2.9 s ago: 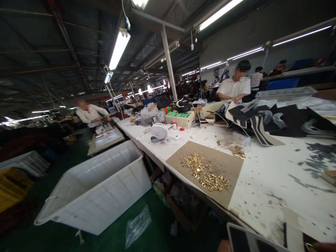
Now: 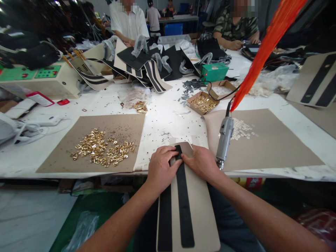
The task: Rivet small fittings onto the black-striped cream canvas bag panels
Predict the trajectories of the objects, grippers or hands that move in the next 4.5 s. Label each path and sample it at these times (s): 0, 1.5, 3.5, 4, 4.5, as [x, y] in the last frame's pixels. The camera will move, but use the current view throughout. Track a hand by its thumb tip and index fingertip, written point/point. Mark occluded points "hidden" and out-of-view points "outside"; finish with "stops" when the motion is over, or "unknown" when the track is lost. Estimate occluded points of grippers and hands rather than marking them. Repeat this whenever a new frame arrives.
black-striped cream canvas panel: [186, 202] [185, 200] hidden hidden [181, 196]
left hand: [180, 159]/[179, 154] [178, 161]/[177, 155] [185, 173]/[180, 157] unknown
right hand: [184, 153]/[186, 152] [237, 141]/[237, 144] unknown

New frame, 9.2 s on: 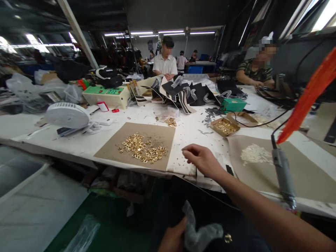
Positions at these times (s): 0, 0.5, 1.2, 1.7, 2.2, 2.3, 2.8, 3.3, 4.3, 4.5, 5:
black-striped cream canvas panel: [210, 220] [189, 212] [194, 209] [196, 210] [194, 210] [194, 211] [197, 210] [213, 211] [223, 204] [214, 197] [216, 194]
small oval metal backing plate: hidden hidden hidden hidden hidden hidden hidden hidden [225, 218] [215, 210] [217, 208]
left hand: [187, 217]/[189, 208] [185, 216]/[186, 217] [191, 211]/[194, 211] [194, 212]/[194, 207] [193, 212]/[195, 212] [193, 211]/[196, 212] [194, 212]/[192, 212] outside/[239, 233] [212, 171]/[208, 172] [206, 161]/[204, 161] [204, 160]/[204, 161]
right hand: [185, 151]/[184, 154] [165, 154]/[165, 154] [207, 162]/[207, 164] [208, 164]/[207, 165] [208, 164]/[206, 165] [208, 165]/[206, 165] [219, 177]/[216, 170] [220, 246]/[208, 195] [217, 170]/[218, 174] [214, 161]/[213, 161] [211, 161]/[212, 161]

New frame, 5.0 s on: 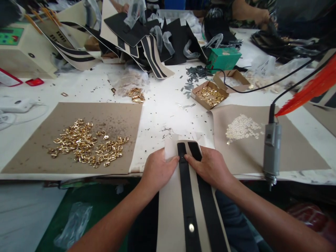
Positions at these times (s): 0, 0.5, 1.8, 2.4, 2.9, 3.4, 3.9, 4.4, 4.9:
small oval metal backing plate: [191, 228] [190, 225] [190, 222] stops
left hand: [177, 156]/[178, 156] [182, 160]/[181, 144] [186, 164]/[184, 154] stops
right hand: [187, 154]/[188, 151] [186, 154]/[188, 150] [232, 141]/[227, 139] [229, 146]/[225, 143] [230, 145]/[226, 146] [229, 145]/[226, 145] [233, 148]/[232, 149] [234, 149]/[229, 149] [234, 151]/[232, 152]

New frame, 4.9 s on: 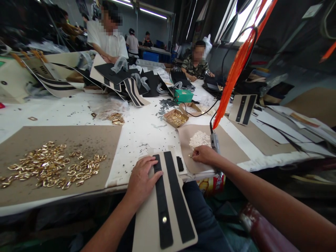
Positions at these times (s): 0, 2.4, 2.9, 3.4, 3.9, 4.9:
black-striped cream canvas panel: [164, 201] hidden hidden [162, 205] [166, 209] [166, 205]
small oval metal backing plate: [164, 219] hidden hidden [165, 229] [166, 224] [164, 221]

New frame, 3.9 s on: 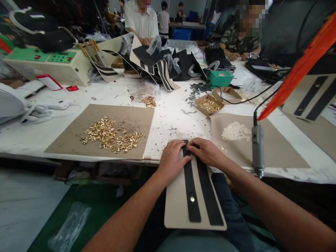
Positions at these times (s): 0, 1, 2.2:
grey electric screwdriver on orange cord: [258, 150] [258, 150] [202, 113]
right hand: [189, 146]/[189, 150] [232, 155]/[231, 148] [187, 130]/[188, 120]

